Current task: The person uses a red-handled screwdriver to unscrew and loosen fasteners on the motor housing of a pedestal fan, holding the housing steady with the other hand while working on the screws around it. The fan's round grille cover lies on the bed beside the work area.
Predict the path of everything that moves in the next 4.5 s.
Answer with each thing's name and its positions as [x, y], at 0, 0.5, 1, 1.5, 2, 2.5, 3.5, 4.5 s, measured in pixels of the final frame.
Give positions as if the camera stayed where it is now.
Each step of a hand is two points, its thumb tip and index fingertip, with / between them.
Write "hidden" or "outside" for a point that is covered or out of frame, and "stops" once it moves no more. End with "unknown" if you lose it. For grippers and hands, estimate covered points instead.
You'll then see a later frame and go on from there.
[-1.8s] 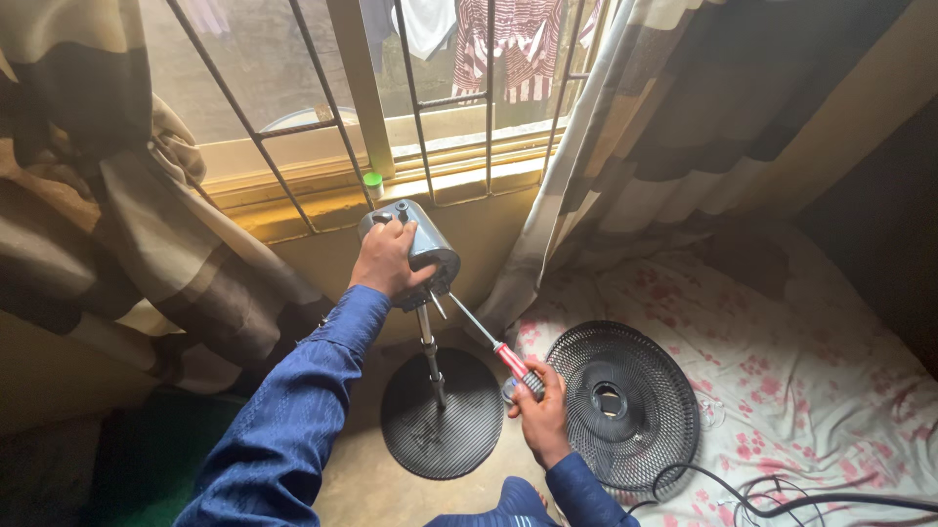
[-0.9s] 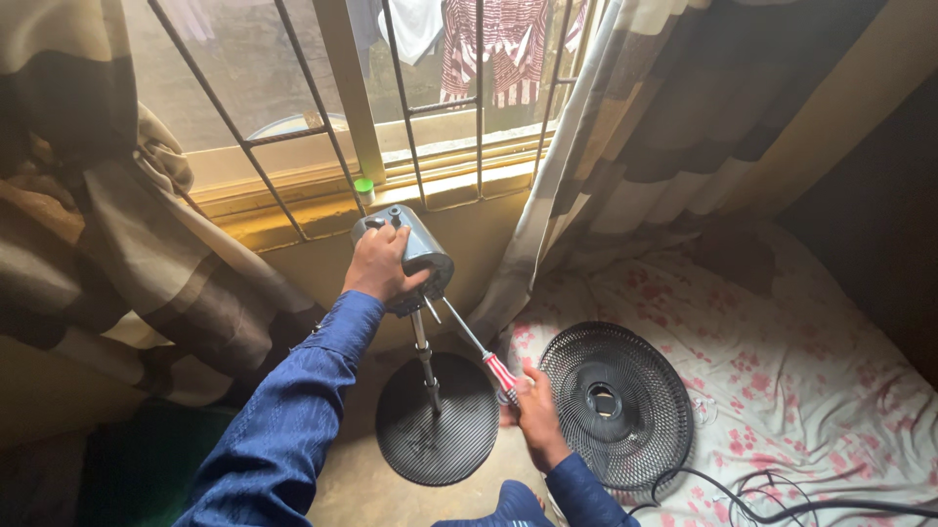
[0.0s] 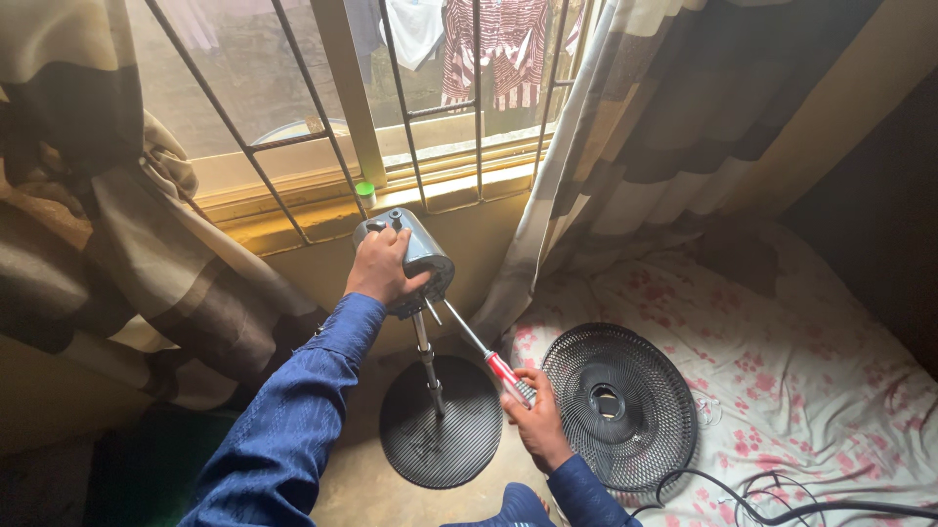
red-handled screwdriver: [491, 357] [489, 360] [492, 357] [491, 357] [493, 354] [490, 358] [548, 374] [526, 370]
left hand: [426, 276]/[407, 230] [427, 279]/[408, 231] [429, 278]/[409, 230] [430, 277]/[409, 229] [430, 279]/[409, 230] [425, 280]/[405, 231] [411, 280]/[400, 235] [448, 373]/[462, 357]
right hand: [507, 396]/[517, 374] [505, 397]/[513, 378] [514, 389]/[517, 374] [528, 379]/[518, 376] [510, 392]/[518, 371] [511, 380]/[510, 376] [528, 415]/[526, 387] [513, 402]/[515, 388]

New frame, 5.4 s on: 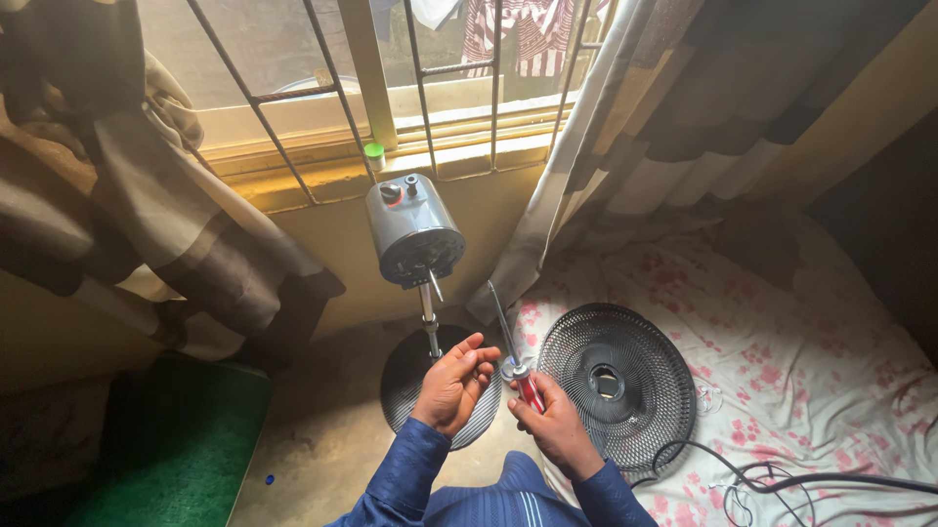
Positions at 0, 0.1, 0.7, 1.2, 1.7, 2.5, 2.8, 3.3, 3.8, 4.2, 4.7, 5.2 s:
red-handled screwdriver: [520, 372] [521, 371] [523, 372] [520, 373] [526, 370] [519, 254] [499, 236] [493, 229] stops
left hand: [472, 353]/[481, 339] [471, 350]/[477, 342] [471, 352]/[482, 349] [480, 363]/[491, 353] [461, 386]/[474, 377] [374, 262]/[369, 255] [387, 254]/[384, 255] [384, 253]/[380, 251] [382, 248]/[381, 256] [382, 246]/[378, 248] stops
right hand: [510, 402]/[511, 385] [511, 402]/[511, 384] [514, 403]/[512, 385] [507, 409]/[512, 396] [503, 402]/[513, 399] [489, 260]/[490, 255] [471, 249]/[471, 225] [461, 237]/[461, 222] stops

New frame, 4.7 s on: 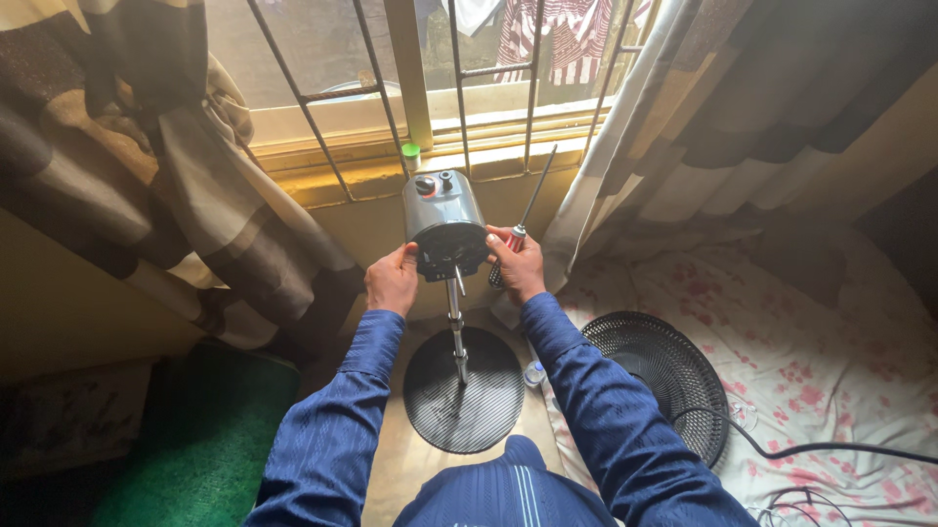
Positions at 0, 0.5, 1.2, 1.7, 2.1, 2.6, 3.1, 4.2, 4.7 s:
red-handled screwdriver: [519, 231] [518, 232] [516, 232] [525, 237] [546, 307] [524, 388] [522, 399] [496, 398] [536, 365]
left hand: [413, 242]/[408, 244] [412, 243]/[407, 244] [413, 243]/[407, 248] [403, 247]/[399, 252] [399, 326]/[418, 306] [440, 361]/[449, 333] [442, 352]/[468, 333] [471, 373]/[493, 363] [498, 390]/[507, 383]
right hand: [489, 233]/[488, 225] [487, 233]/[487, 226] [486, 233]/[486, 228] [497, 237]/[498, 228] [520, 313]/[518, 316] [508, 408]/[512, 407] [505, 417]/[509, 416] [495, 409]/[496, 393] [510, 380]/[511, 384]

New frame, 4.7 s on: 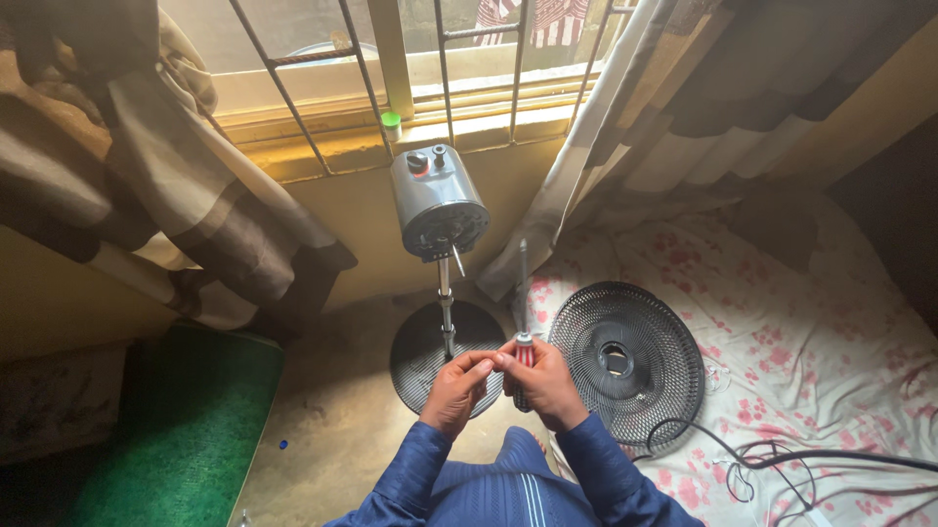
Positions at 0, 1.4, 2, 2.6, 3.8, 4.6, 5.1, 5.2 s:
red-handled screwdriver: [525, 340] [495, 368] [497, 354] [504, 357] [502, 351] [482, 350] [484, 348] [488, 343]
small metal screw: hidden hidden [416, 291] [417, 295] [423, 282] [426, 265] [429, 257] [435, 248]
left hand: [487, 364]/[496, 357] [416, 320]/[430, 329] [407, 290]/[416, 302] [415, 290]/[421, 303] [421, 276]/[427, 283] [419, 263]/[433, 262] [417, 262]/[435, 258] [405, 251]/[422, 249]
right hand: [499, 355]/[500, 359] [508, 397]/[501, 360] [507, 387]/[506, 355] [516, 385]/[513, 358] [513, 382]/[512, 355] [493, 392]/[494, 356] [492, 387]/[496, 354] [495, 383]/[497, 351]

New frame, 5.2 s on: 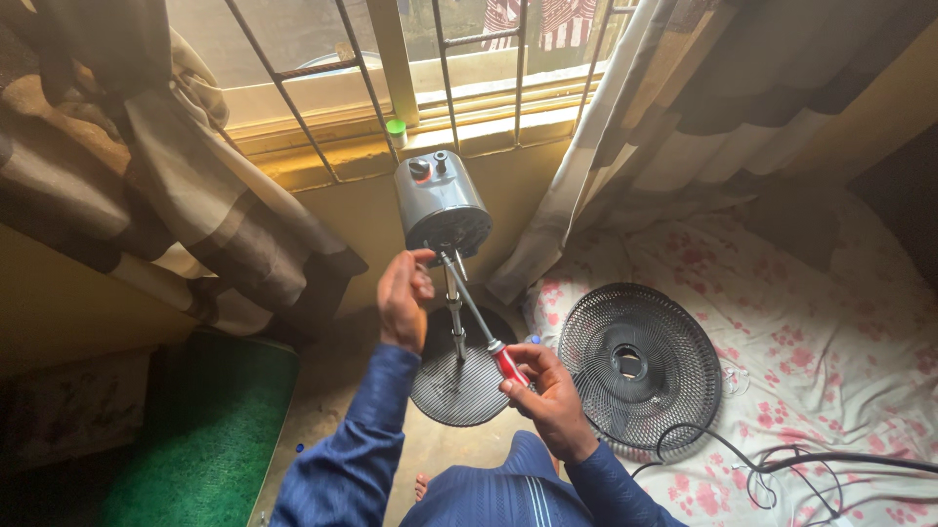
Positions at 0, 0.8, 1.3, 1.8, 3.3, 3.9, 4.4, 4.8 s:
red-handled screwdriver: [495, 347] [501, 327] [496, 323] [498, 326] [494, 329] [496, 334] [490, 334] [501, 317]
small metal screw: [441, 253] [452, 242] [445, 239] [445, 243] hidden hidden hidden [455, 220]
left hand: [411, 256]/[429, 254] [441, 231]/[459, 180] [441, 221]/[444, 179] [440, 233]/[466, 192] [427, 263]/[462, 195] [380, 258]/[456, 200] [399, 244]/[457, 200] [418, 239]/[445, 188]
right hand: [503, 386]/[505, 355] [508, 359]/[508, 334] [504, 357]/[504, 330] [505, 358]/[503, 332] [503, 361]/[504, 334] [508, 368]/[506, 342] [501, 368]/[500, 341] [509, 356]/[510, 309]

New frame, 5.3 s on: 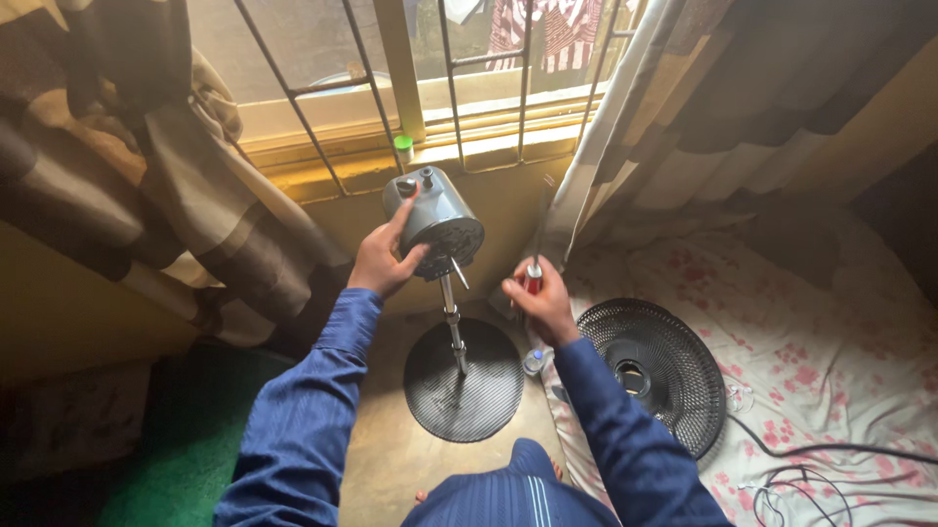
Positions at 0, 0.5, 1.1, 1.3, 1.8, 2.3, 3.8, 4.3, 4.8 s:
red-handled screwdriver: [533, 271] [502, 225] [505, 229] [504, 231] [497, 243] [503, 237] [518, 227] stops
left hand: [426, 250]/[409, 197] [404, 236]/[389, 210] [409, 237]/[397, 210] [409, 239]/[400, 212] [385, 213]/[397, 238] [390, 208]/[400, 235] [412, 248]/[389, 194] [416, 244]/[405, 195] [430, 237]/[429, 196]
right hand: [507, 285]/[517, 276] [474, 236]/[486, 228] [477, 233]/[491, 232] [477, 233]/[488, 233] [471, 239]/[483, 245] [476, 237]/[491, 243] [489, 228]/[503, 234] [488, 219]/[500, 226] [483, 221]/[496, 228]

